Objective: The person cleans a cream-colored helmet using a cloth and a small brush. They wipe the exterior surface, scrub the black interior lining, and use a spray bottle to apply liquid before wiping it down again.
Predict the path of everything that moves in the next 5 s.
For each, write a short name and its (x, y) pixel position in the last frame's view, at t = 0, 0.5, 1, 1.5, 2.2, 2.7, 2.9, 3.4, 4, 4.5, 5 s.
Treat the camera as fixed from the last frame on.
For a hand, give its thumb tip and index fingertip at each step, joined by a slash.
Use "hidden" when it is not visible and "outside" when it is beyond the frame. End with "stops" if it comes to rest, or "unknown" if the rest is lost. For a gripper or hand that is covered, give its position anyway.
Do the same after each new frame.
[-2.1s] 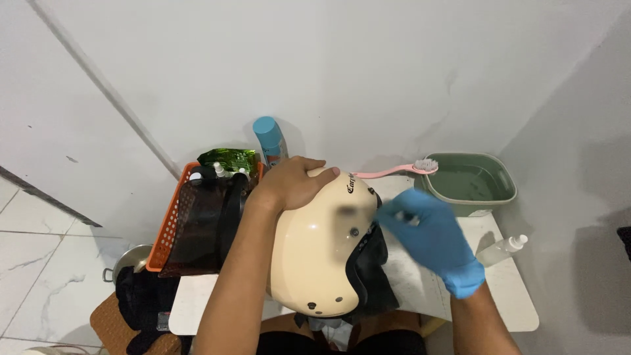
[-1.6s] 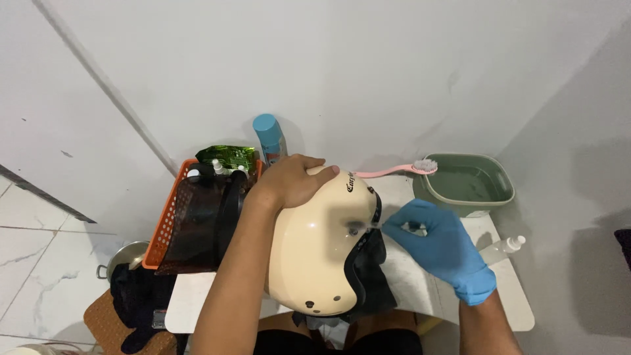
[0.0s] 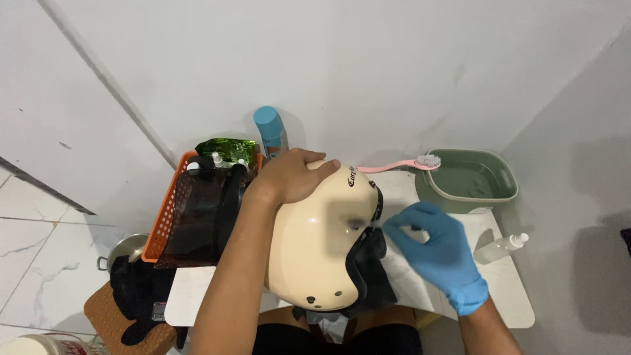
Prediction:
small clear toothbrush: (380, 226) (388, 216) (393, 211) (390, 199) (389, 219) (371, 236) (370, 238) (376, 233) (374, 237) (371, 247) (369, 243)
right hand: (391, 224)/(393, 219) (396, 217)/(399, 213) (396, 216)/(400, 213) (393, 210)/(395, 206) (391, 227)/(393, 233) (383, 238)/(385, 241) (381, 238)/(383, 238) (385, 238)/(384, 236) (386, 237)/(385, 240) (384, 243)/(387, 246) (381, 244)/(380, 244)

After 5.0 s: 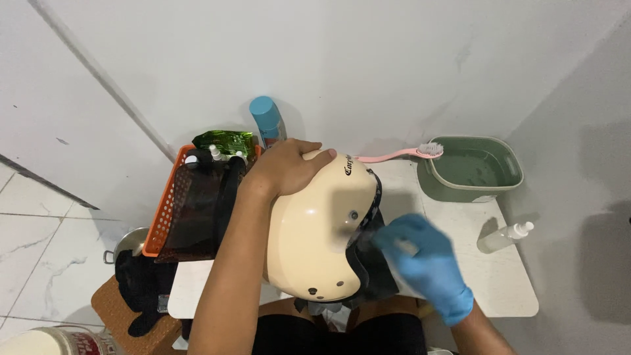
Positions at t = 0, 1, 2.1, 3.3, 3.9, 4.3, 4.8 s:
small clear toothbrush: (370, 236) (377, 235) (381, 219) hidden (469, 165) (464, 181) (385, 213)
right hand: (383, 236)/(382, 236) (389, 238)/(389, 238) (392, 220)/(392, 224) (470, 159)/(472, 161) (477, 168)/(476, 172) (479, 191)/(473, 186) (395, 224)/(391, 222)

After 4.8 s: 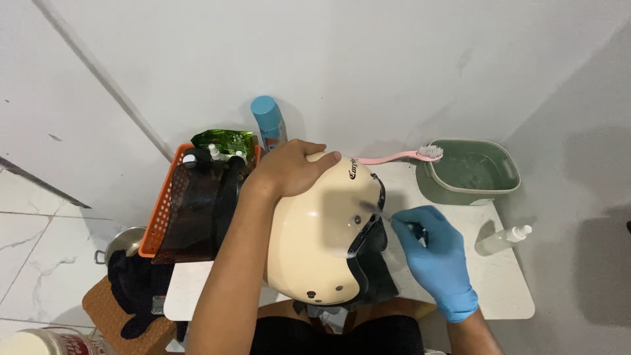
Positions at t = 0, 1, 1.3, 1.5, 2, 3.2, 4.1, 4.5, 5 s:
cream helmet: (322, 230) (318, 229) (320, 229) (319, 229) (320, 227) (326, 214) (321, 221) stops
small clear toothbrush: (387, 216) (379, 222) (373, 229) (375, 231) (379, 225) (414, 280) (382, 204) (376, 235) (380, 233)
left hand: (339, 154)/(322, 150) (334, 152)/(320, 148) (335, 152)/(320, 148) (335, 151)/(320, 149) (332, 148)/(318, 149) (331, 141)/(318, 162) (326, 140)/(318, 149) stops
right hand: (398, 227)/(393, 225) (388, 233)/(384, 233) (385, 232)/(382, 233) (387, 237)/(385, 236) (392, 231)/(390, 228) (419, 293)/(417, 288) (392, 216)/(387, 213) (391, 234)/(383, 233) (393, 235)/(390, 239)

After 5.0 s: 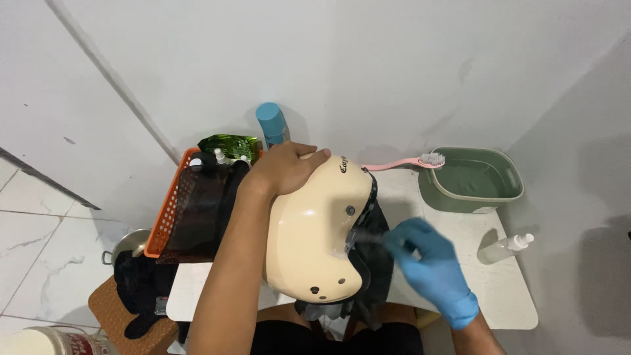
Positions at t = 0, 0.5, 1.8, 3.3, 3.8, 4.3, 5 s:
cream helmet: (318, 228) (317, 228) (318, 227) hidden hidden (320, 213) (308, 227)
small clear toothbrush: (379, 238) (376, 243) (390, 205) (419, 240) (409, 225) (385, 228) (384, 227)
right hand: (391, 240)/(389, 244) (387, 249)/(384, 249) (397, 202)/(399, 202) (427, 254)/(425, 251) (419, 246)/(415, 235) (404, 236)/(399, 228) (398, 239)/(391, 235)

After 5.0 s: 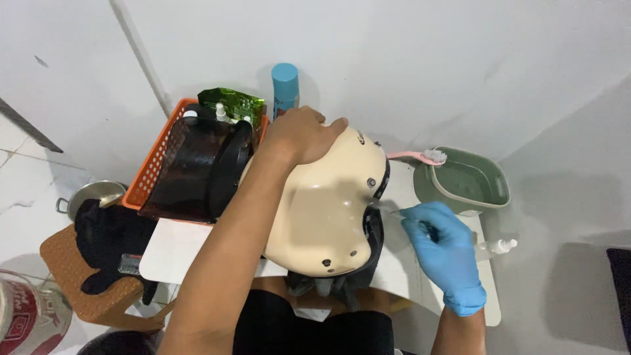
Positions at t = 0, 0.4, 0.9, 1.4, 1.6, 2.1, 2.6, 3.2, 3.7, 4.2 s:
small clear toothbrush: (396, 211) (384, 240) (392, 240) (392, 227) (394, 216) (405, 195) (395, 177) (418, 202) (403, 225) (403, 225)
left hand: (346, 120)/(321, 121) (344, 120)/(320, 120) (345, 120)/(321, 120) (352, 130)/(330, 127) (355, 134)/(332, 128) (357, 136)/(336, 131) (356, 133)/(335, 131) (346, 126)/(327, 127) (348, 124)/(328, 125) (355, 127)/(332, 126)
right hand: (406, 225)/(400, 220) (399, 239)/(397, 242) (401, 250)/(395, 249) (411, 227)/(409, 233) (415, 225)/(412, 228) (419, 198)/(419, 198) (396, 175)/(407, 173) (427, 207)/(427, 200) (367, 273)/(382, 274) (349, 306)/(346, 297)

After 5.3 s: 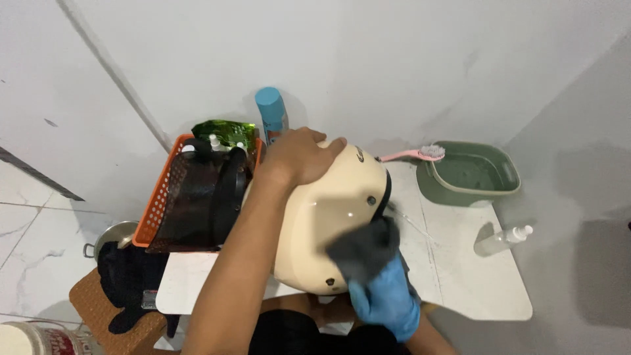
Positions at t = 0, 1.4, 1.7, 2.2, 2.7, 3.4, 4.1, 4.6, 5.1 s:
cream helmet: (323, 217) (335, 229) (337, 236) (344, 218) (343, 206) (350, 198) (347, 199) (347, 201) (355, 203)
dark gray cloth: (367, 251) (388, 274) (379, 281) (376, 276) (380, 277) (382, 271) stops
left hand: (345, 139)/(323, 139) (368, 167)/(345, 154) (362, 178)/(341, 159) (358, 187)/(359, 157) (377, 185)/(368, 154) (382, 180)/(370, 153) (381, 180)/(369, 154) (381, 181)/(368, 155) (387, 178)/(367, 154)
right hand: (350, 275)/(344, 241) (357, 291)/(383, 262) (343, 299)/(351, 272) (323, 275)/(330, 265) (341, 266)/(343, 252) (346, 264)/(347, 273) (350, 263)/(344, 259) (379, 267)/(385, 245) (371, 273)/(375, 255)

